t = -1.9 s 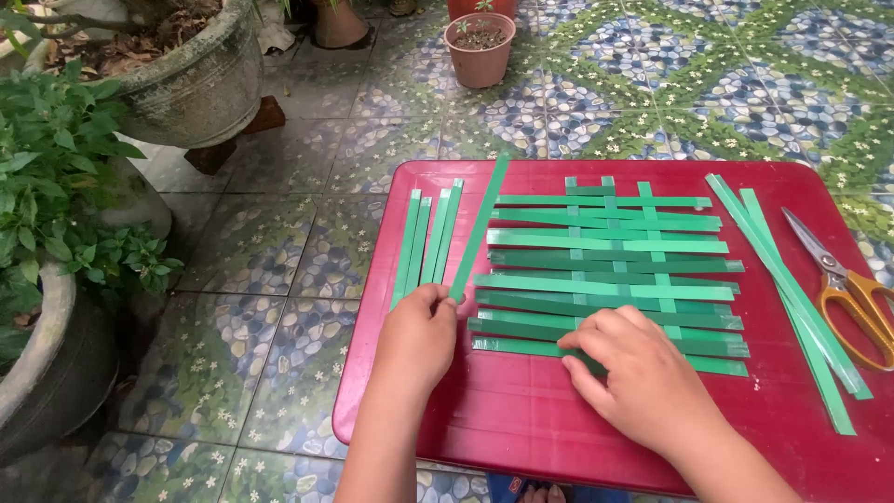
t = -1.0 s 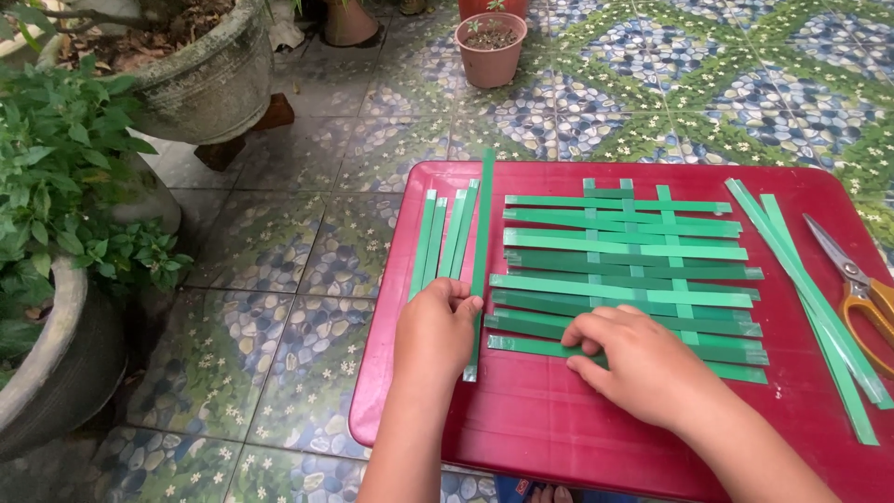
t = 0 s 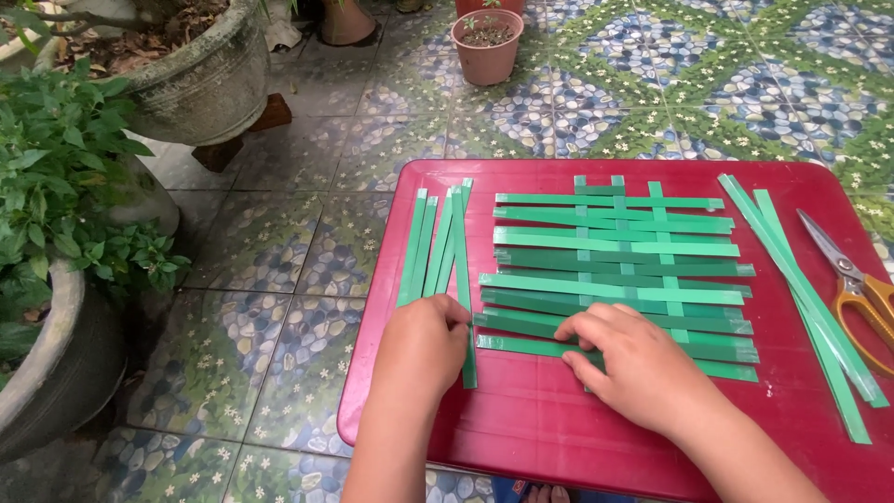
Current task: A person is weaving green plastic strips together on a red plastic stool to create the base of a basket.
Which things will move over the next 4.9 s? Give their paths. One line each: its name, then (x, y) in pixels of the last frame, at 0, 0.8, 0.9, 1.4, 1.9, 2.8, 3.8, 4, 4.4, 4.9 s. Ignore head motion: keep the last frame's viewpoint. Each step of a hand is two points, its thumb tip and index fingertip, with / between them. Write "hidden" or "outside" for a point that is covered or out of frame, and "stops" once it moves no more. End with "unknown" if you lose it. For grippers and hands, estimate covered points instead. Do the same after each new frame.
light green plastic strip: (670, 282) (670, 282) (670, 282) (670, 282) (670, 282) (695, 288) (688, 289) (684, 290) stops
left hand: (448, 331)/(468, 327) (486, 346)/(480, 357) (479, 348)/(476, 357) (499, 345)/(468, 346) (485, 341)/(471, 340) (490, 340)/(469, 359) (501, 345)/(496, 316) (501, 344)/(494, 317) (502, 343)/(492, 315) (496, 337)/(492, 313)
right hand: (567, 358)/(564, 342) (573, 355)/(569, 343) (573, 357)/(570, 345) (594, 346)/(577, 341) (588, 354)/(576, 349) (580, 357)/(572, 354) (740, 334)/(710, 343) (725, 336)/(694, 342) (718, 333)/(690, 332) (570, 355)/(555, 305)

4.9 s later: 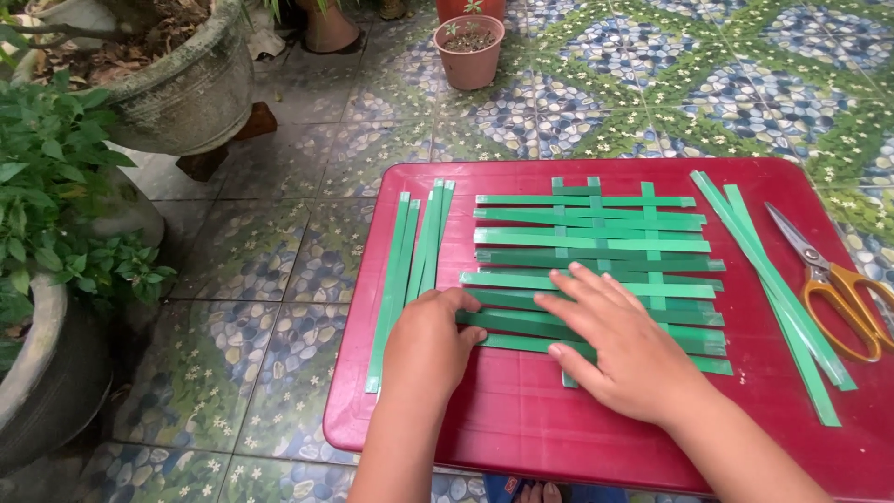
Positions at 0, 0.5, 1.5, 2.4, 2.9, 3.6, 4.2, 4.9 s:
green plastic strip: (427, 281) (427, 281) (427, 281) (427, 281) (427, 281) (452, 282) (453, 283) (439, 286)
left hand: (479, 333)/(476, 310) (463, 326)/(447, 298) (479, 342)/(463, 362) (470, 330)/(462, 357) (479, 327)/(454, 354) (474, 340)/(443, 361) (400, 307)/(400, 279) (399, 307)/(426, 275)
right hand: (550, 348)/(535, 299) (554, 355)/(524, 333) (555, 357)/(529, 334) stops

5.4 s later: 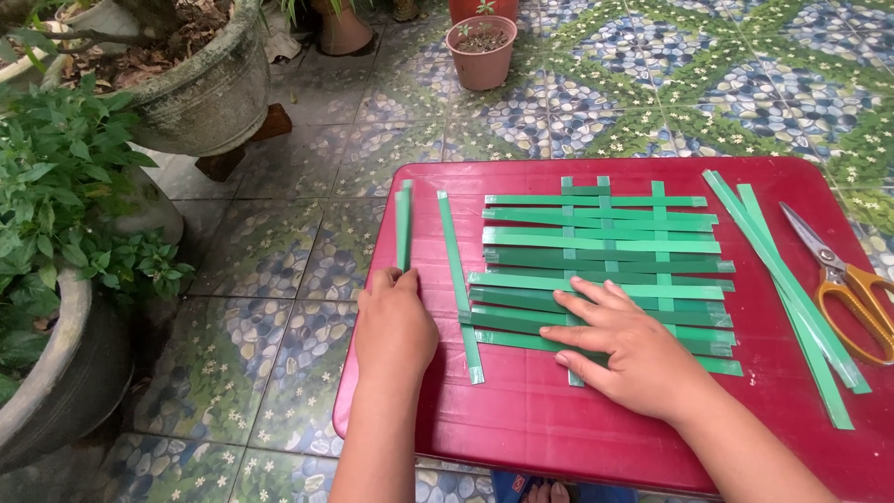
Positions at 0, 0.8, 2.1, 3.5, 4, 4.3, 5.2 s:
left hand: (403, 311)/(415, 285) (415, 309)/(414, 267) (478, 339)/(464, 297) (467, 315)/(467, 301) (476, 318)/(466, 304) (467, 326)/(469, 335) (479, 322)/(474, 330)

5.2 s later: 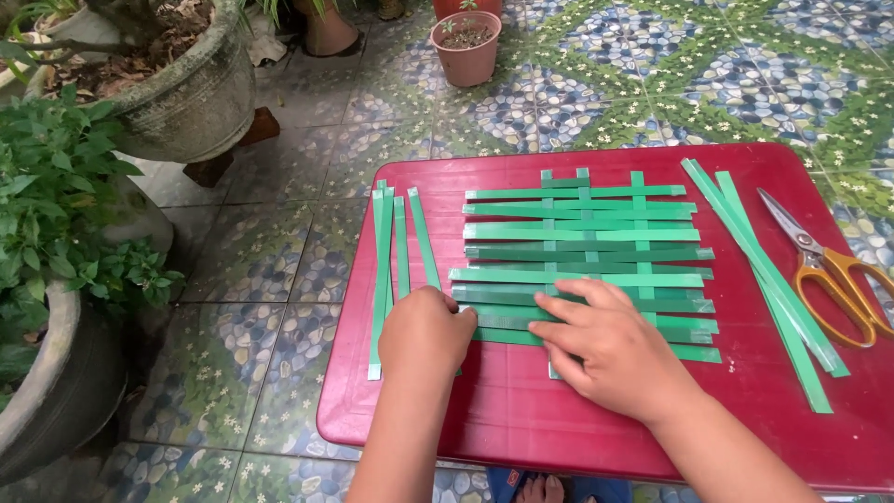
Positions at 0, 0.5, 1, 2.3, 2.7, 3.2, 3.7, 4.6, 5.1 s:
left hand: (457, 319)/(453, 327) (457, 313)/(452, 304) (442, 311)/(449, 309) (430, 333)/(434, 306) (445, 323)/(441, 302) (450, 326)/(450, 304) (442, 327)/(442, 302) (442, 330)/(443, 301) (437, 332)/(434, 303)
right hand: (548, 342)/(532, 331) (557, 337)/(530, 329) (551, 338)/(525, 329) (551, 339)/(525, 329) (552, 340)/(524, 330) (550, 339)/(524, 329) (550, 340)/(524, 330) (565, 340)/(529, 313) (565, 340)/(529, 312)

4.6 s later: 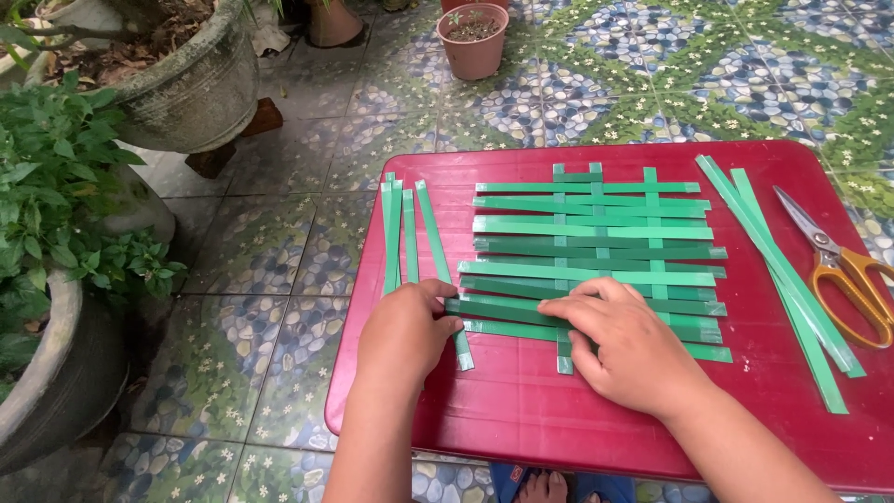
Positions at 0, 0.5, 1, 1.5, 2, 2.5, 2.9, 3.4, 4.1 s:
left hand: (454, 324)/(454, 295) (449, 326)/(446, 297) (446, 332)/(447, 295) (442, 322)/(445, 290) (475, 309)/(458, 294) (491, 331)/(443, 291) (497, 323)/(446, 292) (475, 323)/(452, 299) (454, 345)/(443, 327)

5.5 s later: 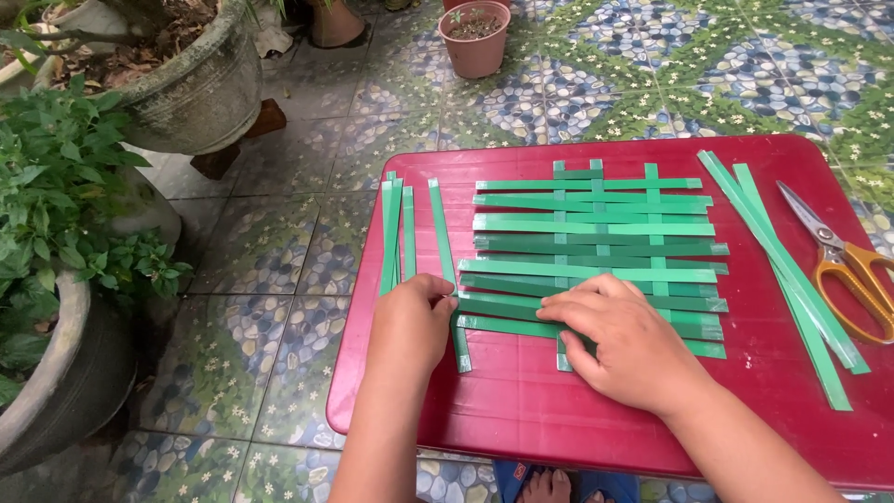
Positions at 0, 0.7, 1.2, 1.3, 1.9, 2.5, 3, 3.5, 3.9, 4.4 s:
green plastic strip: (448, 272) (448, 269) (448, 269) (448, 269) (448, 269) (448, 269) (448, 269) (452, 280) (469, 294) (470, 297)
dark green plastic strip: (587, 319) (612, 321) (610, 322) (610, 323) (612, 322) (601, 322) (591, 322) stops
left hand: (448, 303)/(449, 293) (468, 308)/(462, 294) (468, 311)/(456, 296) (468, 310)/(457, 296) (469, 312)/(448, 290) (465, 307)/(445, 286) (453, 304)/(445, 285) (483, 350)/(450, 294) (509, 360)/(468, 279) (518, 361)/(461, 275)

